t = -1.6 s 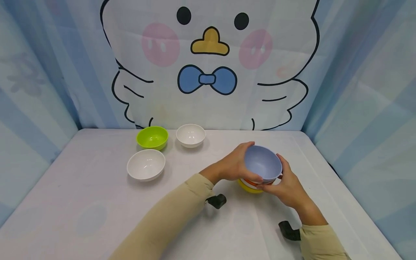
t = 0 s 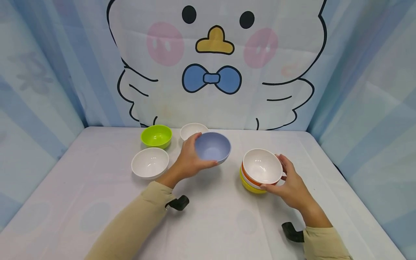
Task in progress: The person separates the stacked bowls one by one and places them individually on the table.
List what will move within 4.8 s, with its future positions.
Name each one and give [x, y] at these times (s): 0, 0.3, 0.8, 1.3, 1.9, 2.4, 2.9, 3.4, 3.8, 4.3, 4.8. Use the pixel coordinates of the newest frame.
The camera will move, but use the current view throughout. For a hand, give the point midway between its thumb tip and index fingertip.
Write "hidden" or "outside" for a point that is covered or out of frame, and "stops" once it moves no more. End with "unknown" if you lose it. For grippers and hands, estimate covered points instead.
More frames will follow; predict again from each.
blue bowl: [213, 148] [205, 153] [203, 162] [202, 162] [198, 160] [194, 159] [192, 161] stops
left hand: [211, 147] [203, 151] [201, 159] [200, 158] [197, 159] [194, 159] [191, 157] [199, 152] [217, 153] [241, 158] [254, 163]

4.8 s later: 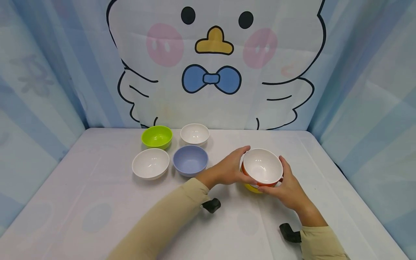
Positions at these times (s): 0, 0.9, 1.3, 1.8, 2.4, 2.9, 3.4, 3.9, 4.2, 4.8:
large white bowl: [263, 167] [263, 167] [263, 166] [263, 166] [263, 166] [262, 161] [242, 152] [212, 158] [192, 162] [153, 177]

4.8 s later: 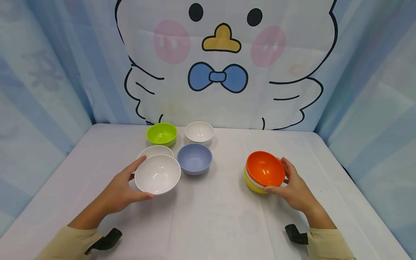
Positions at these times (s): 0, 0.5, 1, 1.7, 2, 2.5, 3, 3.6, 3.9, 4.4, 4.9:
large white bowl: [157, 175] [136, 188] [138, 192] [145, 192] [147, 192] stops
left hand: [154, 174] [135, 187] [137, 191] [143, 192] [145, 192] [152, 184] [181, 176] [231, 165] [251, 164] [262, 163] [264, 165]

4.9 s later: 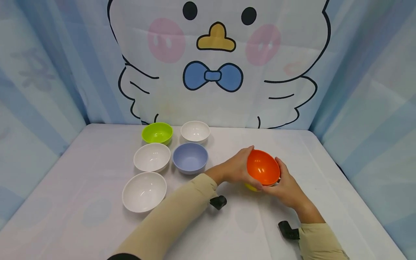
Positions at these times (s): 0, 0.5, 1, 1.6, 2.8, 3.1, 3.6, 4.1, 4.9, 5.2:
orange bowl: [263, 168] [263, 167] [258, 157] [234, 155] [192, 183] [192, 190] [190, 195] [188, 194] stops
left hand: [260, 164] [259, 161] [254, 153] [232, 150] [190, 178] [190, 185] [190, 192] [187, 193] [184, 191] [185, 188]

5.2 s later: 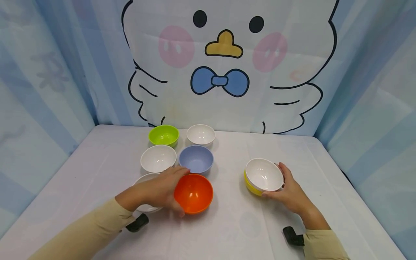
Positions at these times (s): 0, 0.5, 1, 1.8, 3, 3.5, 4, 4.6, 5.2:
small white bowl: [264, 175] [259, 175] [248, 179] [249, 182] [157, 151] [121, 158] [110, 167] [109, 170] [121, 171]
yellow bowl: [257, 186] [253, 187] [242, 191] [238, 195] [238, 177] [233, 175] [232, 175] hidden hidden
left hand: [191, 189] [216, 180] [240, 177] [247, 181] [157, 151] [121, 157] [111, 166] [110, 169] [122, 171]
right hand: [271, 176] [264, 177] [254, 181] [251, 183] [244, 174] [239, 173] [238, 173] unknown

